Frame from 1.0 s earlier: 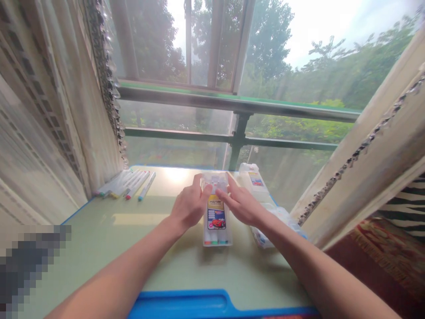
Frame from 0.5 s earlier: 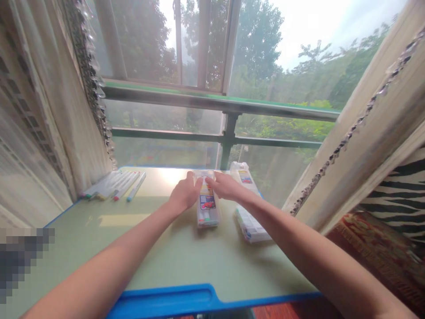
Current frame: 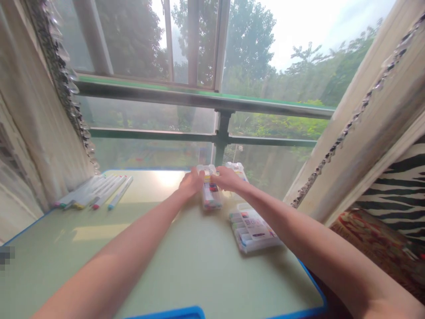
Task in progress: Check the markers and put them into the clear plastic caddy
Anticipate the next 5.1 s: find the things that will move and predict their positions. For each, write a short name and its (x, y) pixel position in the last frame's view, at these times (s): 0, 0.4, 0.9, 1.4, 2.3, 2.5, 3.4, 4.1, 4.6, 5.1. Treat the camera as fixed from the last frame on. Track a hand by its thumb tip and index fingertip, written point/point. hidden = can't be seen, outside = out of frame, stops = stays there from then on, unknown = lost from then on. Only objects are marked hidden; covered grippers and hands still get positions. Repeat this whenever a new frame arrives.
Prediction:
clear plastic caddy filled with markers: (211, 190) (216, 187) (221, 185) stops
empty clear plastic caddy with hinged lid: (236, 174) (236, 174) (236, 174) (236, 174) (236, 174) (236, 174) (236, 174) (241, 182) (240, 180) (240, 178)
left hand: (202, 171)/(199, 174) (209, 170)/(203, 173) (215, 178)/(215, 178) (217, 180)/(212, 175) (215, 178)/(213, 176) (215, 179)/(213, 176) (212, 183)/(211, 190) (214, 184)/(213, 191) (212, 182)/(214, 188) (216, 184)/(218, 183)

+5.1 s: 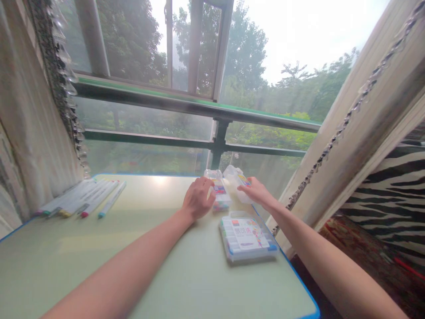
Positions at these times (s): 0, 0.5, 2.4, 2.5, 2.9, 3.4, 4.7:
empty clear plastic caddy with hinged lid: (237, 185) (214, 154) (180, 186) (175, 188) (173, 187) (169, 189) (167, 201)
left hand: (213, 191)/(215, 190) (201, 169)/(201, 169) (190, 203)/(184, 191) (188, 198)/(181, 191) (185, 198)/(178, 194) (179, 198)/(179, 188) (173, 206)/(180, 198)
right hand: (238, 186)/(243, 181) (207, 169)/(224, 155) (173, 205)/(177, 176) (54, 270)/(44, 250) outside (155, 163)/(151, 160) (181, 183)/(179, 164)

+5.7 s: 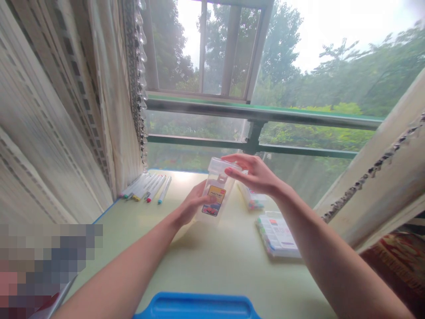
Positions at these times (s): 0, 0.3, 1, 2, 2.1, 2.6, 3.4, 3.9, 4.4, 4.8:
empty clear plastic caddy with hinged lid: (216, 191) (217, 191) (218, 201) (226, 203) (227, 203) (226, 202) (224, 196) (223, 196) (226, 204) (230, 207)
left hand: (218, 201)/(221, 188) (220, 200)/(223, 189) (229, 207)/(225, 193) (232, 222)/(231, 196) (232, 222)/(232, 196) (231, 220)/(231, 194) (233, 218)/(232, 193) (232, 216)/(230, 196) (234, 220)/(231, 203) (232, 230)/(233, 213)
right hand: (224, 170)/(220, 162) (226, 166)/(220, 163) (220, 168)/(220, 176) (243, 141)/(234, 161) (241, 144)/(233, 162) (232, 156)/(227, 169) (224, 165)/(223, 173) (225, 166)/(225, 174) (224, 171)/(229, 183) (223, 175)/(225, 185)

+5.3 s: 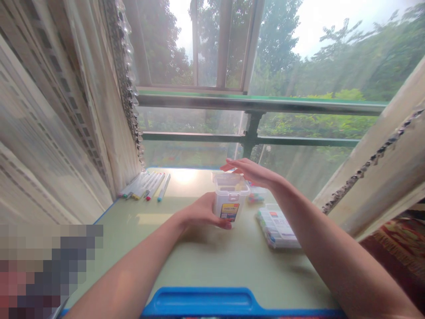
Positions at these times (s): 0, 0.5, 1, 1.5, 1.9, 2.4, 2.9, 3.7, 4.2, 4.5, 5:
white marker with teal ends: (163, 187) (163, 187) (163, 187) (163, 187) (165, 178) (175, 183) (196, 147) (225, 152) (234, 164) stops
left hand: (233, 231)/(235, 209) (226, 229)/(233, 208) (214, 220)/(227, 206) (193, 190)/(197, 191) (166, 188)/(167, 183) (164, 191)/(167, 191) (190, 164)/(190, 158) (198, 153)/(210, 166) (207, 156)/(220, 171) (203, 153)/(218, 168) (208, 158)/(217, 165)
right hand: (224, 160)/(220, 171) (226, 160)/(222, 167) (232, 155)/(231, 161) (220, 163)/(223, 171) (223, 157)/(224, 168) (225, 154)/(228, 165) (234, 140)/(232, 150) (249, 150)/(239, 163) (267, 173)/(255, 176) (269, 173)/(252, 173) (269, 172)/(258, 172)

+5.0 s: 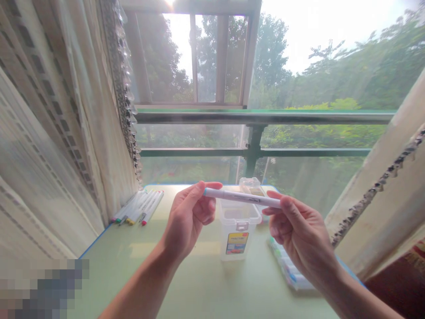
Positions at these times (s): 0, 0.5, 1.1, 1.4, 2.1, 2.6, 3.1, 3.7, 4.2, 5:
white marker with teal ends: (242, 198) (244, 198) (245, 200) (246, 203) (247, 203) (248, 204) (247, 202) (247, 202) (247, 202) (245, 198)
left hand: (210, 181)/(220, 186) (208, 183)/(214, 188) (209, 187)/(218, 190) (211, 193)/(218, 195) (213, 191)/(220, 195) (217, 191)/(222, 198) (216, 194)/(218, 196) (218, 194)/(220, 195) (213, 193)/(218, 194) (212, 192)/(216, 187)
right hand: (282, 196)/(269, 194) (284, 197)/(273, 202) (283, 196)/(275, 197) (281, 196)/(272, 199) (283, 197)/(269, 197) (279, 199)/(268, 199) (276, 202)/(268, 198) (276, 200)/(269, 197) (279, 199)/(271, 197) (276, 198)/(266, 193)

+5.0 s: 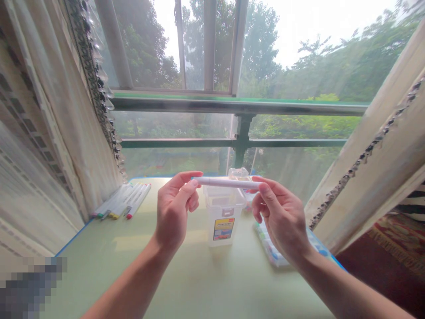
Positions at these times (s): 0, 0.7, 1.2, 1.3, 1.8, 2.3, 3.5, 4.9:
white marker with teal ends: (228, 183) (227, 183) (229, 182) (233, 185) (235, 190) (227, 180) (224, 185) (232, 181)
left hand: (198, 180)/(202, 176) (197, 177)/(201, 176) (209, 186)/(211, 177) (217, 192)/(219, 182) (229, 202)/(226, 190) (201, 174)/(201, 171) (195, 171)/(194, 172) (211, 181)/(203, 182)
right hand: (260, 184)/(251, 180) (257, 188)/(253, 181) (253, 184)/(250, 178) (252, 184)/(248, 177) (249, 186)/(246, 178) (256, 188)/(254, 183) (252, 208)/(252, 191) (262, 180)/(259, 179)

